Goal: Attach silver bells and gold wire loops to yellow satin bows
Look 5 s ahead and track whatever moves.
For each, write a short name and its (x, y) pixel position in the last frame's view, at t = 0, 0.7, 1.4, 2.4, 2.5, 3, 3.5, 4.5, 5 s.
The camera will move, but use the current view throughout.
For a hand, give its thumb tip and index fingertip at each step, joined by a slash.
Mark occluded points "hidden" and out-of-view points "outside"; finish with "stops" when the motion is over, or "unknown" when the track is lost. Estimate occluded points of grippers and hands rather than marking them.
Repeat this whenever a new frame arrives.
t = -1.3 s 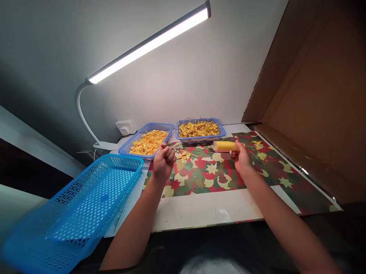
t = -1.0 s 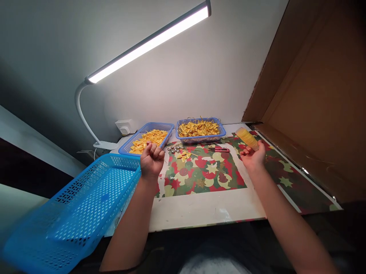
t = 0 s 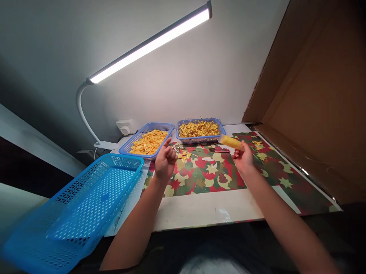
yellow thread spool: (231, 142) (217, 160) (226, 153) (226, 172) (226, 172) (226, 172) (226, 172) (232, 145) (280, 129)
pink thread snips: (220, 151) (220, 151) (220, 151) (220, 151) (219, 149) (219, 162) (222, 160) (240, 132) (288, 119)
left hand: (172, 147)/(172, 141) (170, 143)/(181, 140) (180, 149)/(180, 148) (184, 158)/(187, 158) stops
right hand: (241, 138)/(239, 147) (225, 148)/(227, 150) (235, 142)/(237, 148) (219, 151)/(222, 151) (221, 149)/(223, 149) (220, 160)/(223, 164) (223, 158)/(226, 162) (236, 141)/(240, 139) (281, 123)/(287, 124)

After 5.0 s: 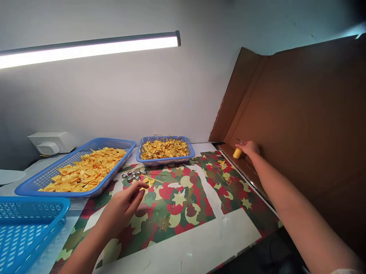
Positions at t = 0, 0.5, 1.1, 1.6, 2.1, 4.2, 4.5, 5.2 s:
pink thread snips: (242, 142) (219, 155) (191, 178) (194, 180) stops
length of thin yellow thread: hidden hidden hidden (138, 190) (147, 175) hidden hidden (164, 165)
left hand: (144, 191)/(146, 191) (143, 190)/(147, 190) (137, 185)/(141, 186) (137, 185)/(141, 185) (132, 181)/(130, 180) outside (77, 206)/(99, 196) (112, 196)/(119, 191)
right hand: (238, 146)/(242, 146) (220, 155)/(221, 156) (195, 177)/(196, 177) (127, 206)/(139, 212) (160, 166)/(171, 177) unknown

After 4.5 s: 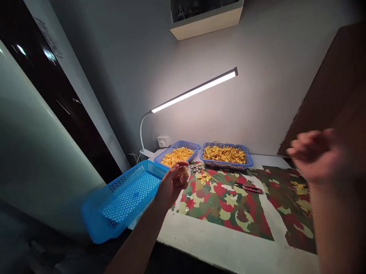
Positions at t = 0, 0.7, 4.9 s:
left hand: (180, 165)/(185, 165) (190, 167)/(193, 167) (218, 114)/(219, 107)
right hand: (325, 124)/(308, 144) (249, 151)/(253, 159) (300, 70)/(313, 59)

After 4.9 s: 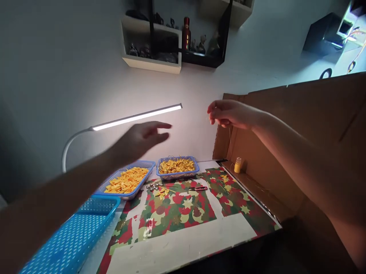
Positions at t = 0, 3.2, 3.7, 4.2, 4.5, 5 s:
right hand: (208, 116)/(211, 113) (218, 171)/(222, 176) (198, 172)/(201, 175) (199, 185)/(198, 185) (200, 196)/(201, 196) (203, 189)/(204, 193)

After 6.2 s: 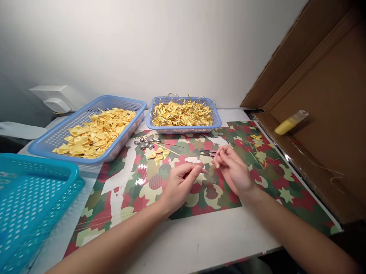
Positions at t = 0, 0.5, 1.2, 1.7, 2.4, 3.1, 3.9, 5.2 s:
length of thin yellow thread: (208, 163) (204, 172) (205, 169) (205, 172) (208, 175) (204, 168) (204, 172) (204, 172)
left hand: (200, 166)/(206, 175) (205, 173)/(209, 186) (206, 169)/(202, 185) (203, 171)/(200, 187) (208, 173)/(205, 184) (204, 166)/(200, 176) (202, 167)/(194, 177) (203, 168)/(195, 178)
right hand: (220, 149)/(218, 156) (205, 166)/(205, 172) (206, 166)/(205, 172) (206, 170)/(202, 168) (204, 174)/(215, 181) (211, 164)/(202, 165) (207, 169)/(207, 176) (205, 170)/(208, 175)

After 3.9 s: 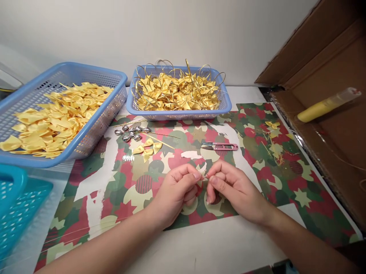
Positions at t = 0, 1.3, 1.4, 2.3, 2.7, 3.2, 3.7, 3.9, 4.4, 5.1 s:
length of thin yellow thread: (205, 178) (206, 178) (206, 178) (210, 181) (210, 183) (209, 183) (209, 183) (209, 183) (209, 183) (211, 190)
left hand: (203, 172)/(192, 183) (205, 172)/(193, 184) (205, 172)/(193, 184) (208, 176)/(198, 185) (208, 181)/(198, 188) (208, 179)/(197, 188) (208, 179)/(197, 187) (209, 179)/(196, 187) (210, 178)/(199, 188) (211, 188)/(206, 195)
right hand: (210, 175)/(209, 182) (208, 175)/(210, 180) (209, 175)/(210, 181) (211, 177)/(216, 185) (210, 177)/(216, 187) (210, 177)/(216, 186) (209, 177)/(216, 186) (209, 179)/(215, 186) (209, 179)/(216, 187) (210, 190)/(219, 194)

